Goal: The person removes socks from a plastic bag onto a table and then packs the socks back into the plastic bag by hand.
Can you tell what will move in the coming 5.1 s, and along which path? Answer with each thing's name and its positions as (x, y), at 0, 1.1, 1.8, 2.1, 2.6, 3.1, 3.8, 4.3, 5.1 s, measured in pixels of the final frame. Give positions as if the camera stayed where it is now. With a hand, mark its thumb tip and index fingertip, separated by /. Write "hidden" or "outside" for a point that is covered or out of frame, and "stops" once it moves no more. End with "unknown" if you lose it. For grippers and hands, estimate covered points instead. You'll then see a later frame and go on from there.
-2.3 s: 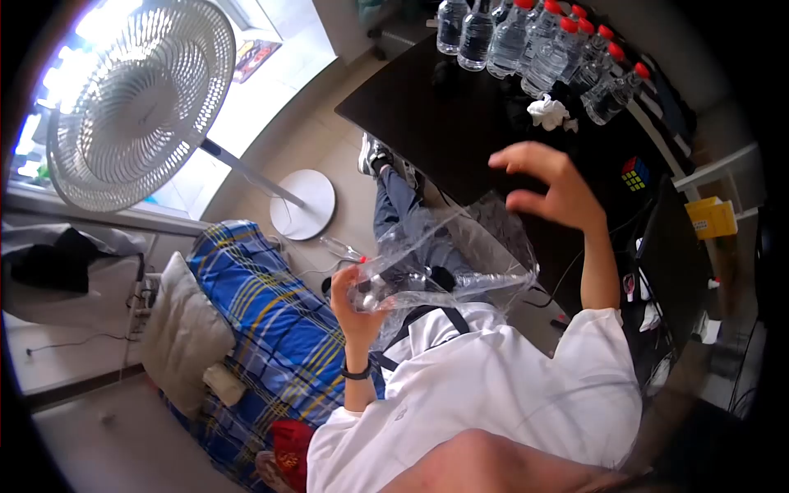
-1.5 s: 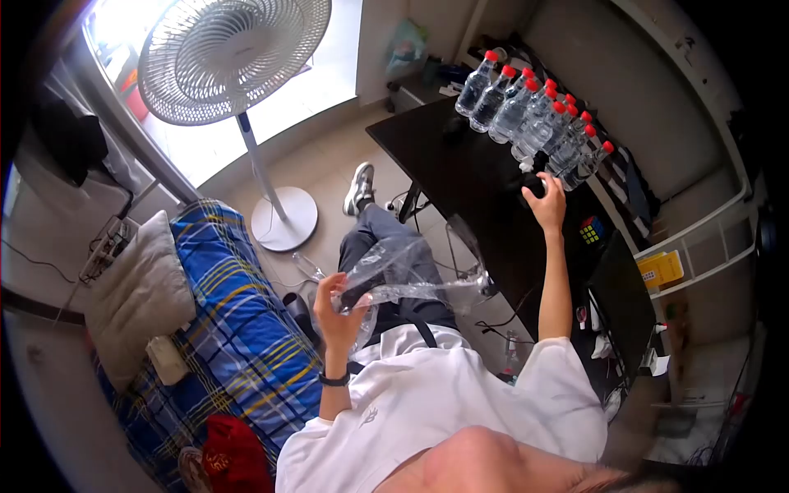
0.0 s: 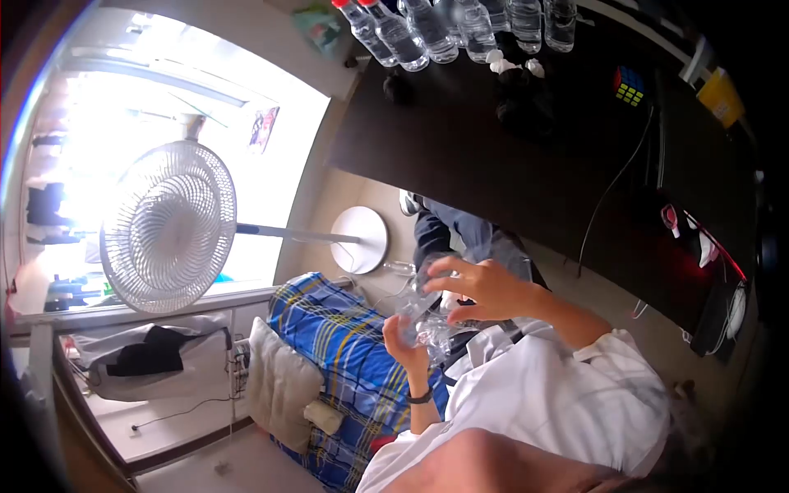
clear plastic bag: (428, 314) (413, 317) (440, 288) (450, 283) (458, 273) (455, 301) (478, 262) (480, 268) (452, 295)
large white sock: hidden hidden (422, 300) (439, 300) (440, 297) (442, 300) (446, 303) (449, 305) (443, 303)
balled white sock: (535, 68) (535, 68) (535, 68) (535, 68) (535, 68) (535, 68) (531, 81) (528, 92) (473, 296)
black sock bundle: (524, 108) (524, 108) (524, 108) (524, 108) (506, 98) (475, 275) hidden hidden hidden
left hand: (422, 326)/(394, 315) (406, 344)/(389, 322) (379, 322)/(385, 323) (383, 312)/(391, 312) (395, 301)/(397, 297) (412, 306)/(415, 304) (412, 302)/(416, 297) (409, 307)/(411, 303) (407, 313)/(413, 315)
right hand: (444, 322)/(433, 288) (450, 335)/(440, 341) (523, 246)/(478, 221) (532, 128)/(515, 96) (520, 102)/(510, 81) (484, 291)/(459, 277) (508, 87)/(497, 59) (512, 75)/(499, 56) (504, 293)/(461, 256)

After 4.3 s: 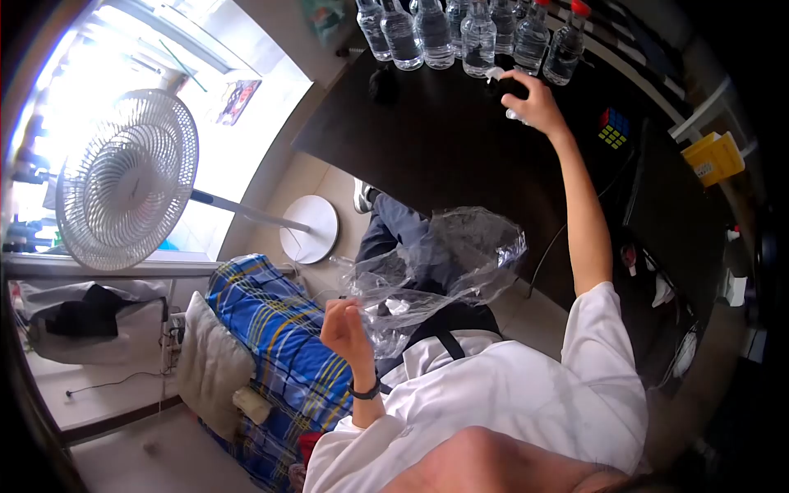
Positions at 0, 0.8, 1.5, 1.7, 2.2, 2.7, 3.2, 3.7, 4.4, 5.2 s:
clear plastic bag: (432, 274) (399, 297) (430, 273) (431, 270) (403, 284) (390, 295) (368, 301) (347, 307) (342, 315) (321, 304)
balled white sock: (514, 113) (424, 302) (444, 272) (447, 271) (438, 274) (430, 277) (413, 273) (405, 268) (416, 262) hidden
left hand: (353, 302)/(355, 298) (350, 308)/(356, 312) (353, 310)/(359, 313) (355, 305)/(361, 304) (347, 300)/(356, 301) (335, 316)/(341, 314) (317, 335)/(320, 331) (312, 337)/(315, 335) (323, 334)/(323, 333) (302, 336)/(303, 327)
right hand: (503, 95)/(495, 73) (455, 301)/(417, 257) (533, 96)/(543, 67) (525, 103)/(534, 82) (448, 282)/(426, 244) (419, 306)/(384, 272) (481, 94)/(482, 84) (363, 95)/(361, 90) (377, 314)/(337, 318) (344, 323)/(318, 324)

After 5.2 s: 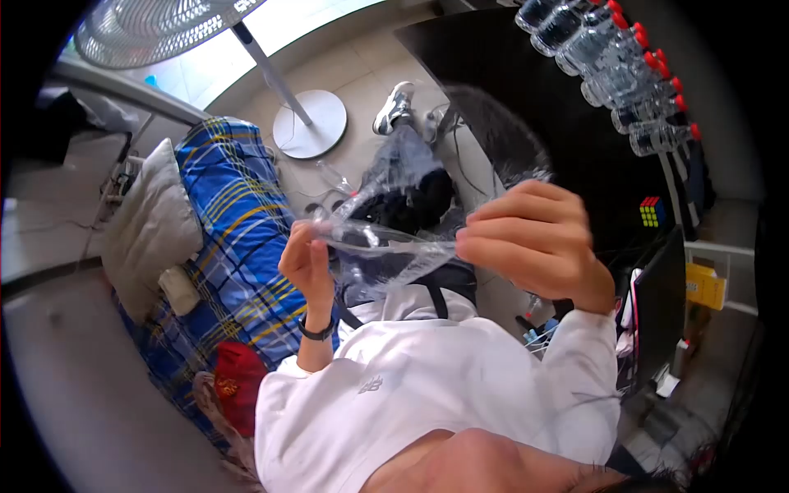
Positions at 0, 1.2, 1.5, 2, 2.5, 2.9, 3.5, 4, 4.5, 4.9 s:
clear plastic bag: (407, 210) (503, 198) (471, 117) (578, 123) (652, 123) (684, 94) (396, 104) (451, 198) (417, 215) (414, 202)
large white sock: hidden hidden (365, 152) (458, 67) (577, 91) (618, 113) (604, 136) stops
balled white sock: hidden hidden hidden (513, 145) (594, 158) (595, 167) stops
left hand: (325, 235)/(326, 223) (396, 227)/(400, 218) (341, 160)/(370, 155) (531, 26)/(514, 1) unknown
right hand: (477, 249)/(463, 238) (628, 233)/(648, 201) (573, 218)/(589, 201) (576, 225)/(586, 213) (577, 226)/(587, 218) (578, 226)/(587, 216) (586, 221)/(594, 211) (519, 185)/(501, 178) (448, 194)/(446, 188) (450, 220)/(433, 213)

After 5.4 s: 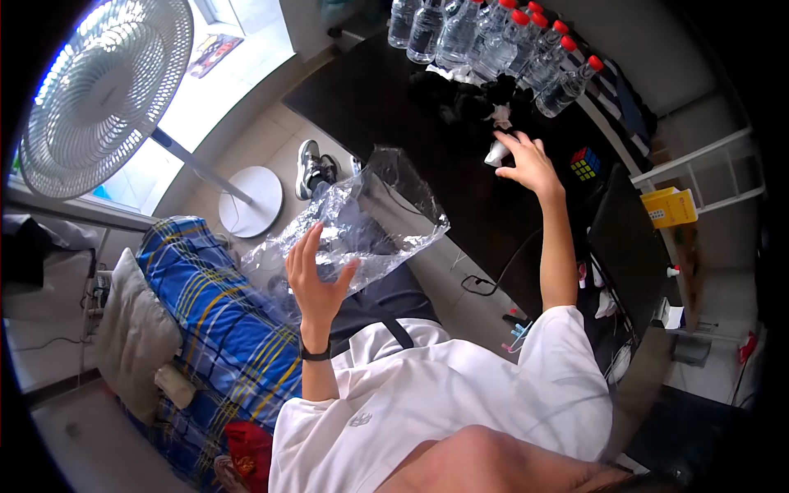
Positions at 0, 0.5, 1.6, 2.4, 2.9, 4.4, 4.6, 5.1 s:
clear plastic bag: (357, 232) (392, 223) (403, 234) (403, 246) (419, 242) (390, 256) (395, 258) (415, 251)
balled white sock: (498, 152) (534, 133) hidden hidden hidden hidden hidden hidden
rolled black sock: hidden hidden hidden hidden hidden (444, 260) (426, 253) hidden
left hand: (355, 257)/(320, 223) (377, 251)/(343, 214) (389, 255)/(356, 219) (385, 255)/(354, 223) (390, 257)/(360, 225) (389, 260)/(360, 225) (389, 259)/(360, 224) (387, 274)/(356, 229)
right hand: (500, 167)/(497, 134) (530, 135)/(531, 117) (503, 205)/(492, 167) (523, 165)/(522, 144) (499, 195)/(478, 164) (465, 264)/(437, 235) (455, 260)/(429, 227) (469, 189)/(454, 169)

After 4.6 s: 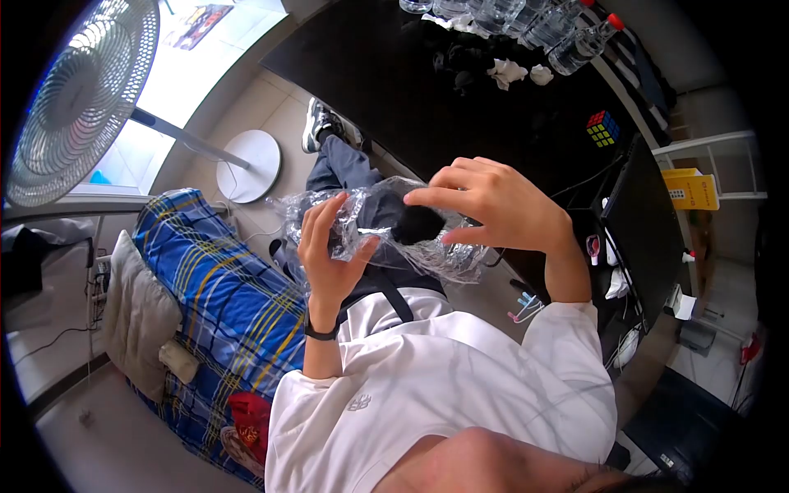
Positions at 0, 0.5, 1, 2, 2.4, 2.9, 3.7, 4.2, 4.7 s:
clear plastic bag: (382, 229) (405, 221) (405, 226) (387, 225) (403, 232) (365, 200) (354, 196) (376, 197) (379, 193)
bunched black socks: (465, 65) (465, 65) (465, 65) (465, 65) (465, 65) (465, 65) (413, 152) (377, 217) (378, 218)
left hand: (376, 230)/(341, 192) (373, 247)/(336, 198) (345, 235)/(344, 206) (341, 219)/(345, 204) (346, 227)/(348, 215) (289, 210)/(282, 199) (298, 208)/(292, 197) (308, 215)/(303, 205) (306, 213)/(302, 203)
right hand: (451, 232)/(420, 195) (469, 150)/(450, 127) (468, 151)/(452, 125) (452, 246)/(417, 228) (463, 197)/(438, 166) (448, 83)/(443, 46) (440, 158)/(397, 130) (467, 63)/(469, 26) (511, 68)/(502, 45)

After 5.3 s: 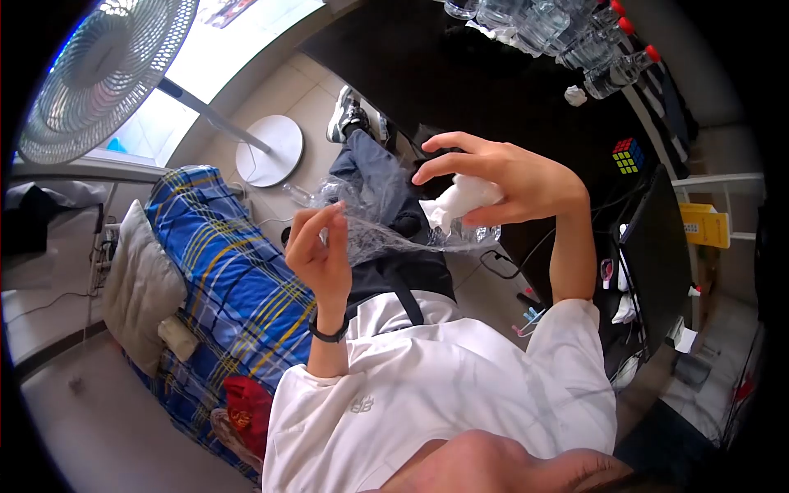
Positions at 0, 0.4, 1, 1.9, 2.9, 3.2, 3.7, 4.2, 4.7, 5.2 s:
clear plastic bag: (382, 212) (395, 203) (372, 203) (368, 215) (372, 220) (376, 211) (383, 179) (420, 201) (404, 207) (380, 212)
large white sock: (461, 201) (434, 195) (371, 211) (373, 210) (379, 219) (375, 210) (378, 168) (404, 191) (394, 209) hidden
crumpled white sock: (503, 37) (503, 37) (491, 34) (403, 175) (355, 246) (333, 241) (341, 216) (348, 194) (354, 240) hidden
small balled white sock: (574, 95) (574, 95) (574, 95) (574, 95) (574, 95) (574, 95) (574, 95) (566, 96) (532, 163) hidden
black sock: (469, 47) (469, 47) (469, 47) (468, 190) (380, 221) (365, 222) hidden hidden hidden hidden
left hand: (339, 212)/(336, 202) (344, 210)/(340, 202) (327, 223)/(324, 215) (332, 222)/(328, 212) (326, 237)/(322, 229) (303, 261)/(296, 249) (313, 229)/(307, 216) (334, 214)/(330, 201) (330, 215)/(321, 199) (328, 223)/(326, 208)
right hand: (472, 222)/(423, 179) (461, 219)/(408, 161) (465, 46)/(467, 24) (445, 194)/(410, 169) (426, 159)/(419, 126) (436, 158)/(428, 129) (487, 117)/(483, 75) (555, 83)/(563, 66) (505, 167)/(498, 155) (408, 235)/(392, 194)

